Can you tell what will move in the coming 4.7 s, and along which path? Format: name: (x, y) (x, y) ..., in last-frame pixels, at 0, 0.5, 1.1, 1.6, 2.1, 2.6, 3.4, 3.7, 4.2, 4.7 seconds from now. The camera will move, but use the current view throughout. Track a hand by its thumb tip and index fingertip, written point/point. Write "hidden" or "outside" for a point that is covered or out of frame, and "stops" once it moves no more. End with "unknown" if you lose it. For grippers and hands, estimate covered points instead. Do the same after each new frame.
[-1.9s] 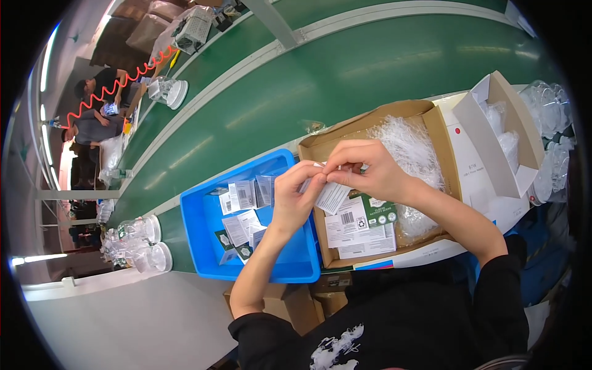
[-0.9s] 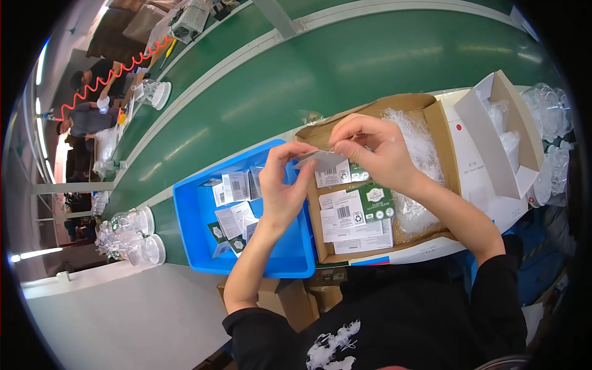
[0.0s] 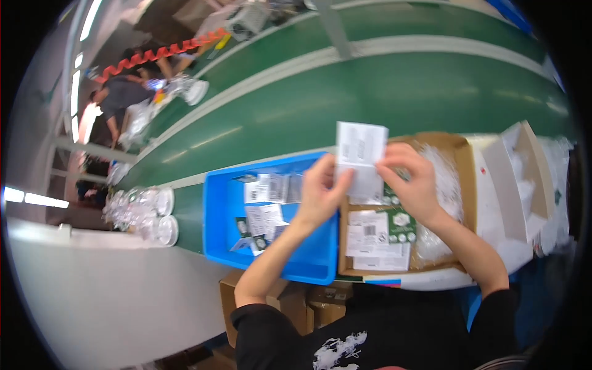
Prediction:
green and white folded hang tag: (360, 157) (362, 192) (372, 174) (371, 188) (369, 188) (375, 188) (366, 192) (362, 191) hidden hidden
left hand: (351, 174)/(349, 164) (353, 170)/(363, 165) (359, 183)/(361, 175) (356, 183)/(366, 178) (353, 182)/(364, 177) (353, 180)/(359, 176) (352, 180)/(358, 177) (353, 177)/(353, 174) (350, 181)/(356, 167) (346, 179)/(350, 171)
right hand: (378, 172)/(380, 166) (378, 205)/(380, 201) (394, 158)/(393, 159) (377, 181)/(371, 177) (375, 184)/(369, 181) (374, 181)/(371, 179) (363, 180)/(362, 182) (361, 178)/(360, 177) (359, 176)/(360, 177) (357, 180)/(360, 179)

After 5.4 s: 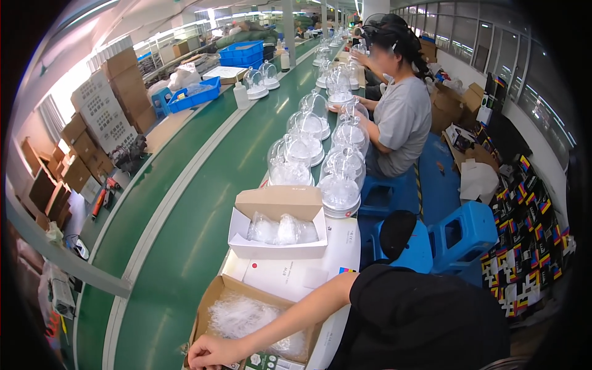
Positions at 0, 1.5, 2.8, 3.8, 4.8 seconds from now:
right hand: (193, 366)/(199, 369) (197, 368)/(199, 369) (207, 367)/(204, 366) (210, 367)/(206, 366) outside/(209, 369)

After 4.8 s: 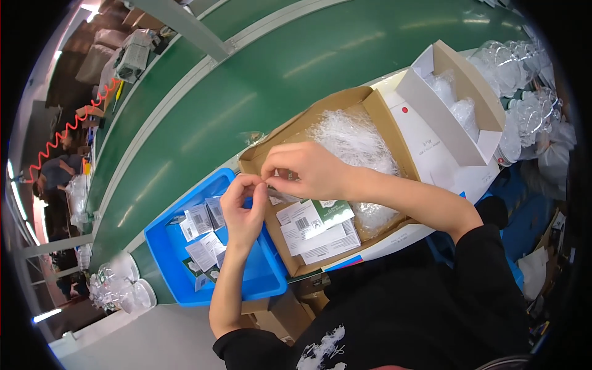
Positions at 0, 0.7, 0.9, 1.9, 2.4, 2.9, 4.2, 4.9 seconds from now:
green and white folded hang tag: (281, 194) (280, 197) (283, 195) (222, 207) (233, 217) (221, 214) stops
green and white folded hang tag: (320, 216) (320, 216) (320, 216) (320, 216) (325, 219) (275, 187) stops
left hand: (263, 185)/(261, 183) (266, 186)/(264, 184) (268, 185)/(266, 184) (197, 180)/(194, 177) (223, 183)/(219, 188) (208, 180)/(206, 183) (263, 185)/(263, 180) (266, 187)/(265, 179)
right hand: (272, 186)/(271, 181) (276, 183)/(275, 177) (277, 182)/(275, 177) (295, 208)/(281, 192) (313, 216)/(294, 204) (283, 183)/(282, 174) (309, 150)/(307, 142) (276, 161)/(285, 152)

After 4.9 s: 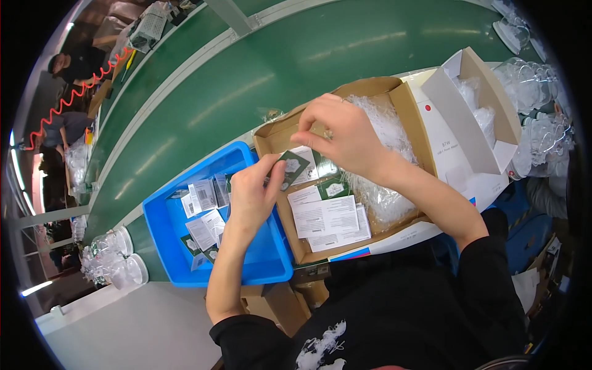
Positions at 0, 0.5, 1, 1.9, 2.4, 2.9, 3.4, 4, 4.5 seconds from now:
green and white folded hang tag: (293, 167) (296, 173) (294, 174) (294, 173) (298, 176) (299, 171) (296, 179) stops
left hand: (281, 164)/(282, 156) (289, 164)/(291, 149) (294, 170)/(293, 164) (284, 163)/(278, 150) (290, 167)/(288, 157) (286, 166)/(284, 154) (287, 168)/(284, 161) (281, 163)/(278, 148) (277, 166)/(258, 136)
right hand: (298, 138)/(309, 129) (298, 142)/(307, 135) (298, 144)/(299, 133) (295, 151)/(288, 147) (298, 153)/(292, 150) (296, 154)/(294, 149) (294, 168)/(292, 161) (290, 162)/(290, 157) (286, 161)/(285, 157)

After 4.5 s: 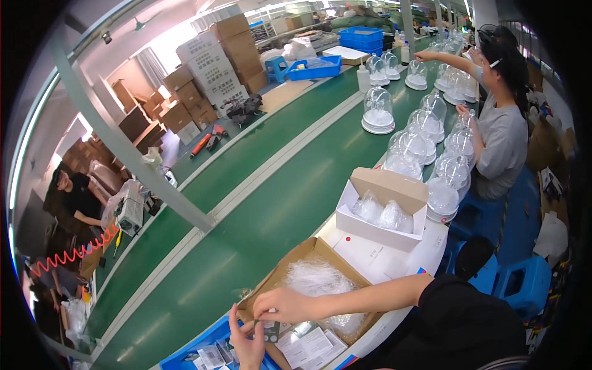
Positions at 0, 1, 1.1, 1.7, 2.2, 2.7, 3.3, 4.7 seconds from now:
green and white folded hang tag: (269, 329) (272, 320) (273, 321) (274, 320) (273, 316) (258, 329) (262, 322) (265, 317)
right hand: (263, 319)/(261, 317) (270, 307)/(268, 306) (271, 308)/(268, 307) (271, 311)/(268, 309) (267, 317)/(265, 315) (260, 314)/(258, 311) (262, 307)/(260, 305) (269, 304)/(262, 302)

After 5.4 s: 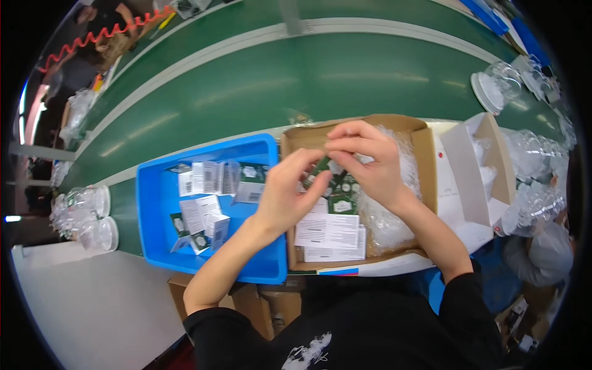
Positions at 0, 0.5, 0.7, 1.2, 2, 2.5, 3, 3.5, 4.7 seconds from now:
green and white folded hang tag: (320, 169) (334, 194) (335, 194) (337, 191) (341, 189) (339, 189) (337, 190) (338, 194) (315, 186)
left hand: (331, 175)/(327, 156) (330, 159)/(337, 161) (329, 160)/(338, 159) (322, 160)/(322, 164) (318, 161)/(321, 156) (317, 163)/(318, 159) (316, 164)/(314, 161) (315, 167)/(313, 163) (292, 158)/(290, 162)
right hand: (339, 155)/(334, 146) (338, 171)/(332, 162) (336, 173)/(331, 163) (340, 167)/(336, 161) (337, 160)/(329, 154) (334, 163)/(328, 155) (334, 162)/(327, 156) (332, 165)/(326, 160) (316, 171)/(315, 171)

